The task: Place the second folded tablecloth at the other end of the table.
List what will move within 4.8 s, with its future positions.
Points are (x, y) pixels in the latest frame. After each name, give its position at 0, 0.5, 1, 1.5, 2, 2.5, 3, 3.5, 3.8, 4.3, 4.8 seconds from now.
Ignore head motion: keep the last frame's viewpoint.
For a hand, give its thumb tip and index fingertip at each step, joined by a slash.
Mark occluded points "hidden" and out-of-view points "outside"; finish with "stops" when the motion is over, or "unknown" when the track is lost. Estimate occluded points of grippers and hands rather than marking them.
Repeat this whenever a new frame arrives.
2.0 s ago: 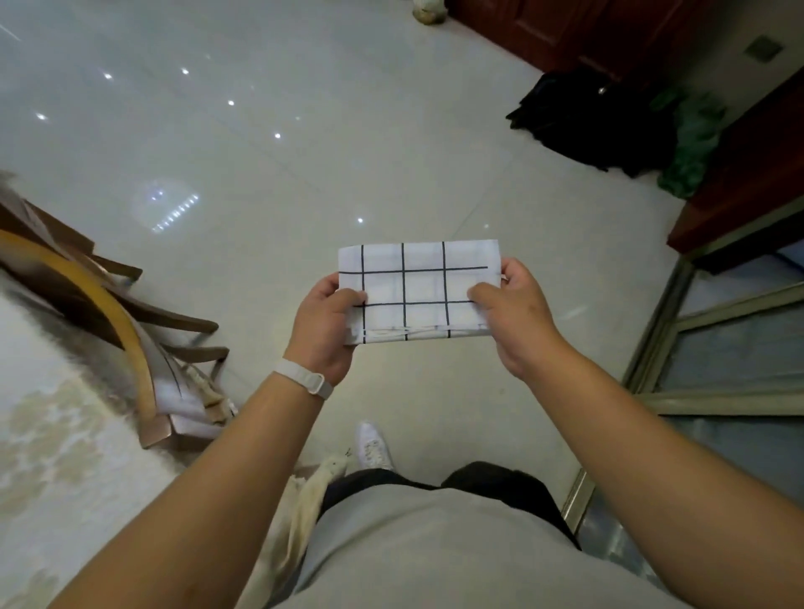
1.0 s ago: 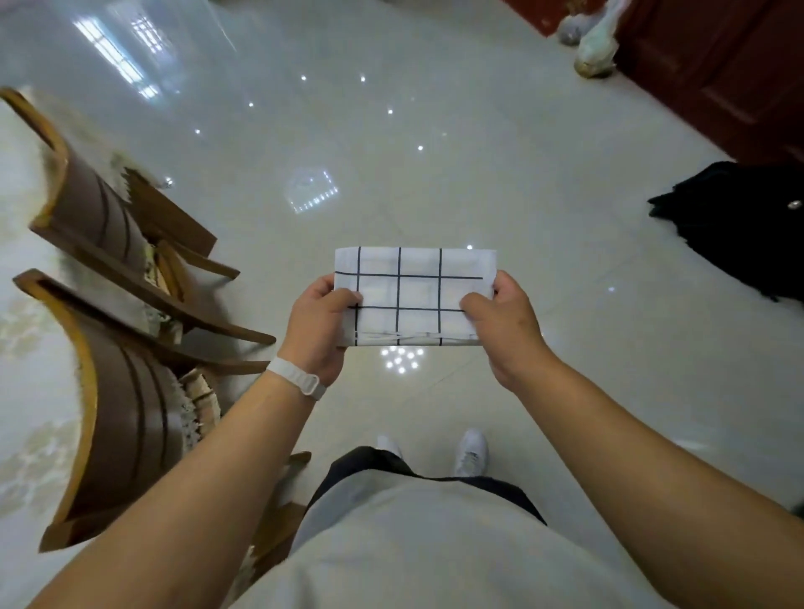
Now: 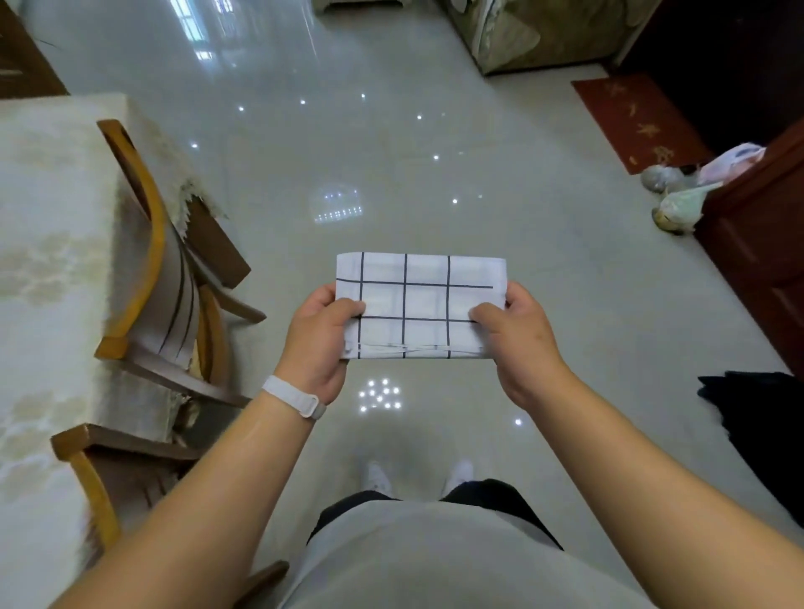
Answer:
folded white grid tablecloth: (420, 305) (412, 188) (450, 82) (385, 57) outside outside outside outside outside outside outside
left hand: (360, 310)/(366, 292) (361, 196)/(365, 180) (406, 89)/(410, 70) (345, 64)/(343, 52) outside outside outside outside outside outside outside
right hand: (476, 313)/(471, 293) (460, 189)/(456, 169) (489, 87)/(487, 67) (427, 55)/(424, 38) outside outside outside outside outside outside outside

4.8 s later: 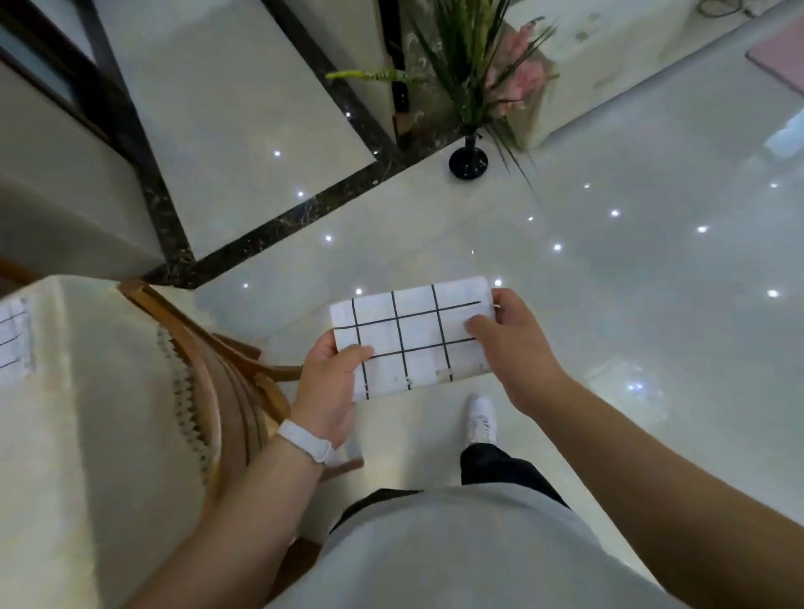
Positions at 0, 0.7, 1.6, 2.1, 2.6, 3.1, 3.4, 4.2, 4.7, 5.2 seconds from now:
folded white grid tablecloth: (412, 337) (368, 221) (205, 150) (123, 145) (70, 201) (33, 279) (21, 315) (31, 348) (25, 357) (25, 357)
left hand: (372, 349)/(371, 325) (321, 215)/(316, 202) (147, 138)/(141, 130) (78, 129)/(74, 130) (24, 196)/(20, 206) outside outside outside outside outside
right hand: (474, 322)/(470, 302) (408, 174)/(400, 162) (188, 79)/(178, 67) (94, 65)/(82, 61) (22, 122)/(13, 130) outside outside outside outside outside

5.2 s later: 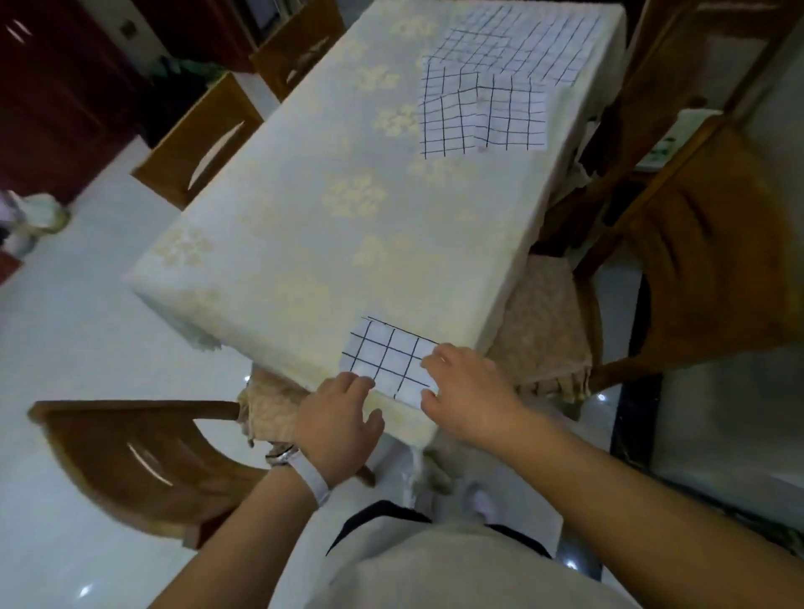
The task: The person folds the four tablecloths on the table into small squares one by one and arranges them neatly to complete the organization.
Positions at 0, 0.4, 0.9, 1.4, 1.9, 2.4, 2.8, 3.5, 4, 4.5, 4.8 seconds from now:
left hand: (377, 414)/(370, 396) (277, 463)/(269, 435) outside outside outside outside outside outside outside outside outside
right hand: (423, 387)/(423, 361) (332, 434)/(333, 405) outside/(59, 584) outside outside outside outside outside outside outside outside

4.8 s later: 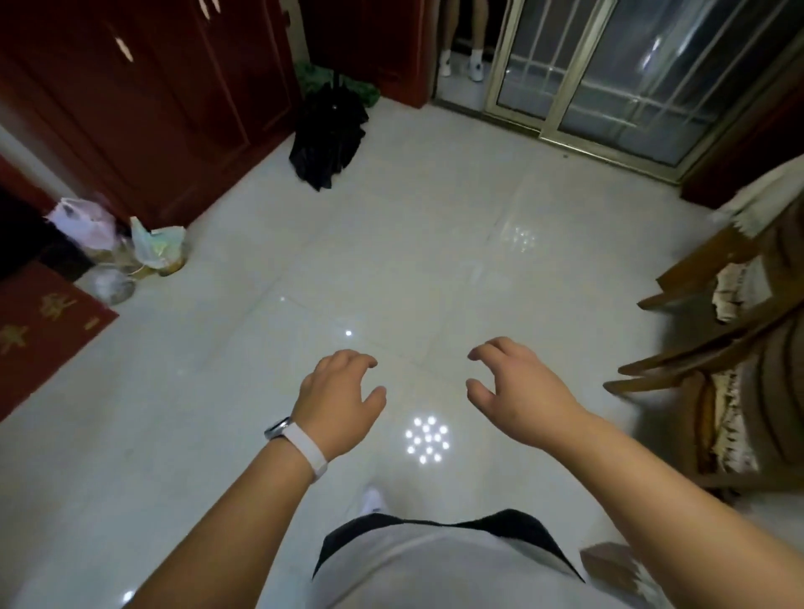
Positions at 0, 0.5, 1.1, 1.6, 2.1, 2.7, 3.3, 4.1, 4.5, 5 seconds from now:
left hand: (381, 383)/(374, 356) (455, 264)/(452, 247) (607, 195)/(602, 183) (604, 152)/(600, 146) (598, 70)/(595, 73) (660, 47)/(650, 53) (739, 23)/(727, 33) outside/(781, 1) outside outside
right hand: (469, 376)/(469, 350) (534, 281)/(538, 265) (665, 206)/(664, 199) (651, 168)/(654, 166) (636, 86)/(642, 87) (679, 70)/(685, 69) (753, 49)/(754, 55) (796, 3)/(801, 12) outside outside

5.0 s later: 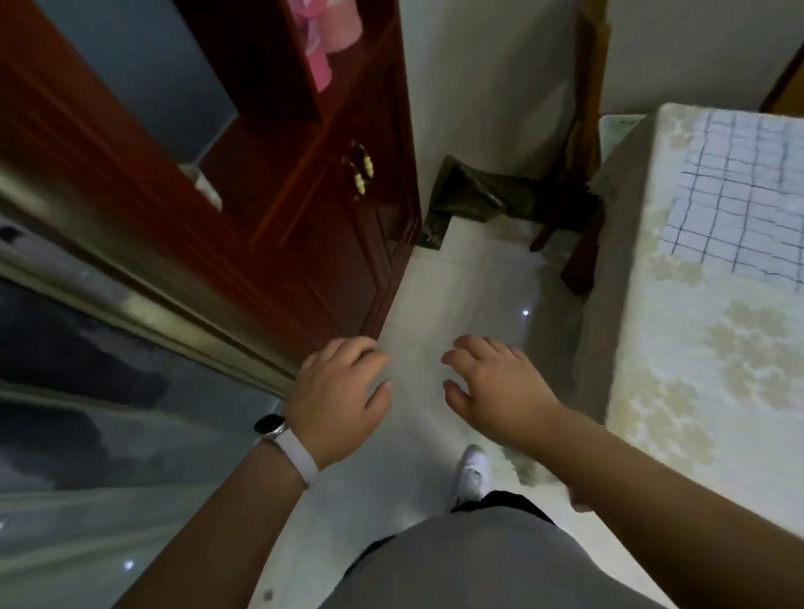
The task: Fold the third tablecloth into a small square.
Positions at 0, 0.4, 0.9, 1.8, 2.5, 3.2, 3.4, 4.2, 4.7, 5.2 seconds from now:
white grid tablecloth: (747, 195) (747, 195) (747, 195) (747, 195) (747, 195) (747, 195) (747, 195) (748, 201) (764, 216) (777, 251)
left hand: (383, 386)/(380, 368) (458, 283)/(456, 272) (500, 182)/(510, 175) (626, 140)/(628, 147) (760, 178)/(774, 187) (797, 238)/(802, 257) (802, 259)/outside (797, 268)/(795, 277) outside outside
right hand: (449, 388)/(449, 363) (516, 301)/(520, 290) (538, 204)/(550, 213) (651, 179)/(663, 184) (768, 213)/(779, 225) (752, 237)/(758, 262) (750, 244)/(755, 270) (764, 254)/(761, 278) (749, 285)/(746, 284) (745, 332)/(733, 332)

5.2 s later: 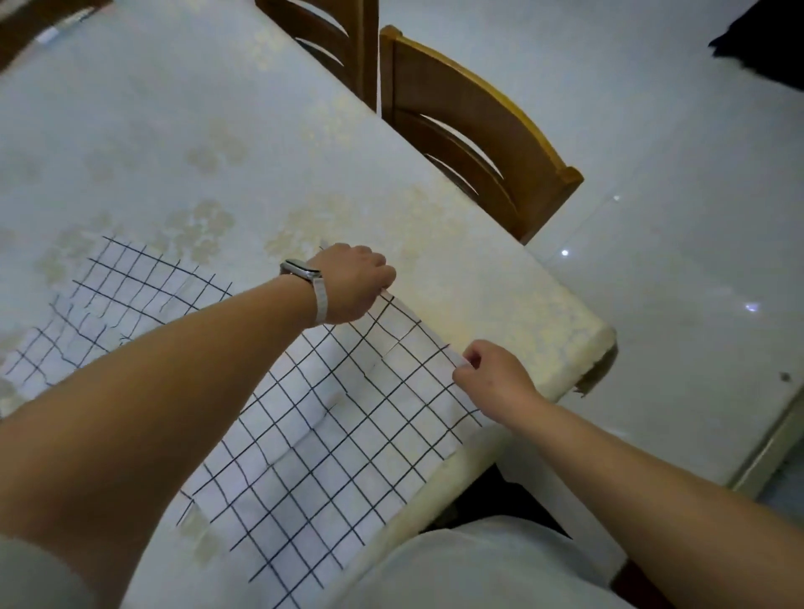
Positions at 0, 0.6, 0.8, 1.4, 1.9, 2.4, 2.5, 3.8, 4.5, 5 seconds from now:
white grid tablecloth: (320, 427) (281, 456) (269, 451) (291, 440) (297, 445) (281, 477) (286, 480) (295, 479) (289, 468) (302, 476)
left hand: (378, 283)/(382, 282) (277, 340)/(280, 335) (228, 383)/(235, 378) (182, 480)/(185, 472) (178, 495)/(190, 485) (240, 442)/(242, 435) (253, 416)/(254, 407) (312, 397)/(323, 395) (312, 381)/(314, 388) (302, 380)/(320, 375)
right hand: (460, 367)/(467, 373) (371, 432)/(381, 442) (303, 495)/(317, 500) (264, 555)/(267, 554) (257, 585)/(276, 562) (311, 506)/(322, 492) (331, 483)/(340, 471) (337, 432)/(347, 434) (349, 436)/(356, 440) (368, 440)/(372, 444)

